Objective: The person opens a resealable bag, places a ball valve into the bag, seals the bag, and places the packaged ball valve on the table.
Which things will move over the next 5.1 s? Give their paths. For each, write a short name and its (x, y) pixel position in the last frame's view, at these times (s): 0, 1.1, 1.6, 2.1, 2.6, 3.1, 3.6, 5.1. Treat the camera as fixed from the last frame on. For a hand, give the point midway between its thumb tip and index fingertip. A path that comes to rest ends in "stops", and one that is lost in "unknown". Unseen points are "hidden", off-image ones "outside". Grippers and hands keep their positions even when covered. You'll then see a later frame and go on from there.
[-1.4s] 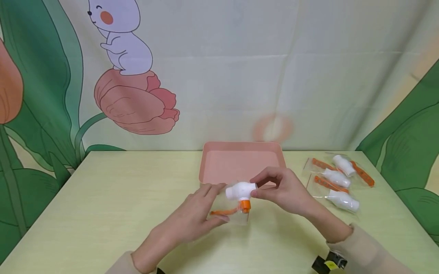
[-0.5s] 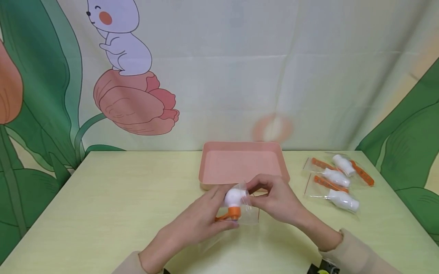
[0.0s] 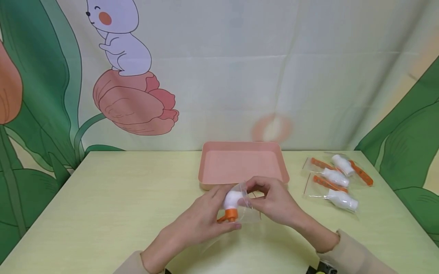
white ball valve with orange handle: (233, 202) (230, 204) (232, 204) (233, 208) (231, 211) (233, 211) (234, 212) (234, 202)
left hand: (232, 197) (229, 192) (233, 186) (228, 182) (226, 186) (220, 182) (220, 180) (217, 174)
right hand: (233, 192) (231, 183) (232, 183) (231, 186) (231, 187) (236, 183) (238, 184) (248, 177)

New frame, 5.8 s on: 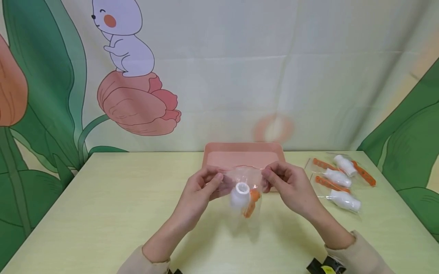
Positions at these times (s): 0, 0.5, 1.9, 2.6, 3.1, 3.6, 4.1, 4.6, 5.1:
white ball valve with orange handle: (242, 198) (240, 200) (235, 198) (229, 201) (235, 199) (237, 198) (236, 200) (245, 202) (240, 205)
clear resealable bag: (245, 199) (245, 202) (243, 202) (236, 203) (241, 201) (244, 200) (243, 202) (249, 201) (248, 205)
left hand: (219, 172) (219, 173) (221, 173) (220, 172) (223, 172) (223, 173) (223, 173) (230, 177) (229, 180)

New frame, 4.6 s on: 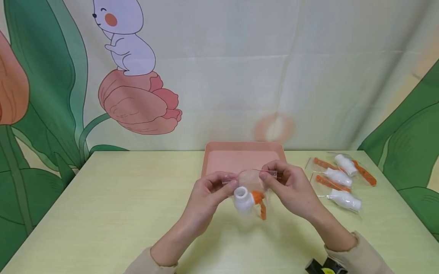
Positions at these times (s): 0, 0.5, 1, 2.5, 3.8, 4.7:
white ball valve with orange handle: (246, 201) (241, 205) (241, 204) (245, 207) (244, 215) (237, 212)
clear resealable bag: (250, 200) (249, 205) (248, 205) (250, 207) (250, 215) (245, 212)
left hand: (231, 177) (230, 179) (231, 178) (235, 184) (236, 189) (230, 187)
right hand: (251, 172) (250, 175) (246, 178) (243, 185) (257, 192) (259, 184)

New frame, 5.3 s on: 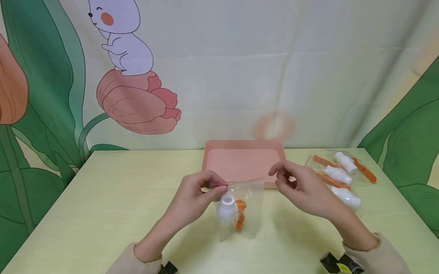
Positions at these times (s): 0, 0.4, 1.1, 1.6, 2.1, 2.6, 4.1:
white ball valve with orange handle: (230, 209) (236, 204) (246, 195) (249, 196) (260, 202) (285, 209) (334, 211)
clear resealable bag: (240, 209) (242, 199) (246, 188) (248, 189) (257, 195) (278, 205) (327, 207)
left hand: (221, 183) (220, 179) (219, 178) (222, 179) (233, 186) (233, 196) (230, 200)
right hand: (263, 175) (251, 187) (238, 187) (240, 188) (250, 194) (271, 200) (316, 201)

